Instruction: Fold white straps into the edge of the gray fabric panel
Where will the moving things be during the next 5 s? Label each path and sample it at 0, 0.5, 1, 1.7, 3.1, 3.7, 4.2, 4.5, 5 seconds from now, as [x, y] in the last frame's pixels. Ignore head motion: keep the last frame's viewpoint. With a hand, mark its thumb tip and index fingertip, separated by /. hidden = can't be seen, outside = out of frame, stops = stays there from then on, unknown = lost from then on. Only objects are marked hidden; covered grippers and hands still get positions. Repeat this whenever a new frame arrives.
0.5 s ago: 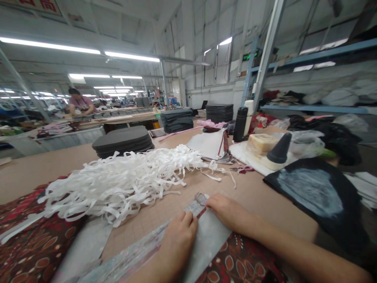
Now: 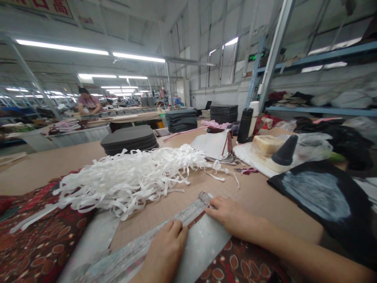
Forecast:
gray fabric panel with red patterned reverse: [191, 240] [173, 254] [152, 278] [150, 266] [142, 280] outside outside outside [148, 272]
left hand: [178, 237]/[188, 234] [157, 261]/[171, 246] outside/[144, 273] outside outside outside outside outside outside
right hand: [214, 215]/[208, 215] [190, 241]/[185, 242] [180, 243]/[176, 250] outside outside outside outside outside outside

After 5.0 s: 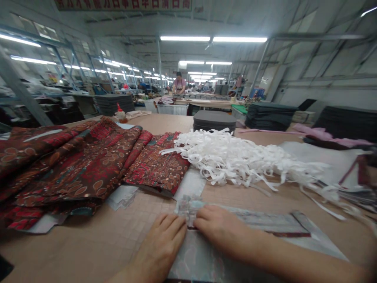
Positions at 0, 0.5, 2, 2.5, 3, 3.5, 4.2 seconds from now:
gray fabric panel with red patterned reverse: [242, 240] [243, 240] [268, 239] outside hidden hidden hidden
white strap: hidden hidden hidden hidden hidden [225, 141] [301, 114]
right hand: [198, 227]/[195, 230] [311, 244]/[296, 242] [306, 224]/[308, 223] [319, 244]/[321, 255] [242, 166]/[239, 167] [225, 140]/[227, 145] [326, 101]/[319, 111]

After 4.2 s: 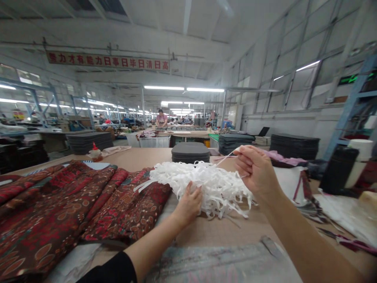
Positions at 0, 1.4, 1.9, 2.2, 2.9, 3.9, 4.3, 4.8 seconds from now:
white strap: [229, 156] [225, 149] [232, 151] [242, 153] [259, 177] [236, 167] [282, 157] [264, 158]
white strap: hidden hidden hidden [199, 149] [205, 144] [210, 137] [164, 144] [141, 195]
left hand: [201, 203]/[203, 199] [184, 210]/[189, 207] [181, 207]/[186, 208] [202, 167]/[194, 147] [210, 144]/[202, 152] [209, 131]/[207, 138] [174, 145]/[171, 145] [258, 160]/[251, 151]
right hand: [237, 149]/[237, 155] [231, 131]/[233, 131] unknown

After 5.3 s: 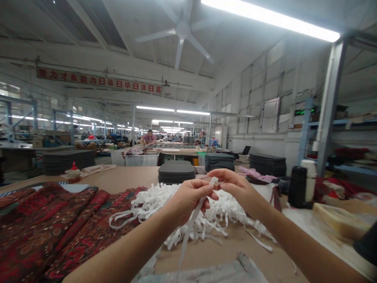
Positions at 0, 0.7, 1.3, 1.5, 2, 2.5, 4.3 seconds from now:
gray fabric panel with red patterned reverse: [212, 274] [212, 274] [212, 274] [212, 274] [212, 274] [176, 279] [211, 278]
white strap: [200, 203] [194, 227] outside outside outside outside outside
left hand: [218, 185]/[217, 192] [176, 217]/[185, 229] outside outside outside outside outside
right hand: [220, 187]/[211, 175] [203, 227]/[204, 234] outside outside outside outside [244, 280]/outside

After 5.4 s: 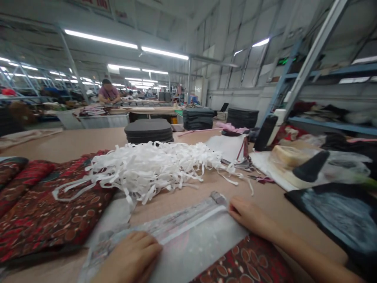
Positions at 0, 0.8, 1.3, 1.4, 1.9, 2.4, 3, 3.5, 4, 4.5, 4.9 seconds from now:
gray fabric panel with red patterned reverse: [180, 244] [212, 229] [211, 231] [211, 232] [202, 231] [196, 240] [165, 257] [164, 261] [171, 253] [165, 254] [167, 254]
left hand: [160, 250]/[170, 256] [214, 207]/[215, 209] [213, 208]/[215, 211] [214, 209]/[217, 213] [196, 221]/[203, 222] [188, 233]/[197, 225] [143, 261]/[157, 249] [126, 271]/[137, 263] [109, 275]/[117, 273] outside outside
right hand: [232, 209]/[232, 214] [230, 205]/[221, 186] [232, 208]/[225, 210] [231, 209]/[223, 212] [225, 213]/[219, 212] [214, 225]/[210, 225] [178, 243]/[176, 245] [182, 239]/[178, 246] [135, 260]/[132, 267] [149, 268]/[143, 270] [116, 272]/[114, 273]

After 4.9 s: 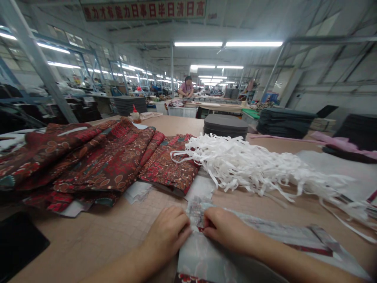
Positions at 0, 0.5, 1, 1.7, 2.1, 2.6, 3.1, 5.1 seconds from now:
gray fabric panel with red patterned reverse: [250, 252] [251, 255] [247, 254] [242, 254] [249, 255] [268, 251] [302, 268] outside
left hand: [188, 230]/[188, 231] [198, 245]/[202, 252] [189, 228]/[192, 228] [196, 233]/[199, 230] [193, 232]/[199, 229] [241, 234]/[244, 244] [332, 255]/[331, 256] unknown
right hand: [209, 231]/[208, 232] [214, 226]/[208, 228] [204, 222]/[198, 226] [198, 218]/[192, 219] [206, 217]/[202, 220] [343, 258]/[328, 258] [347, 253]/[334, 251] outside

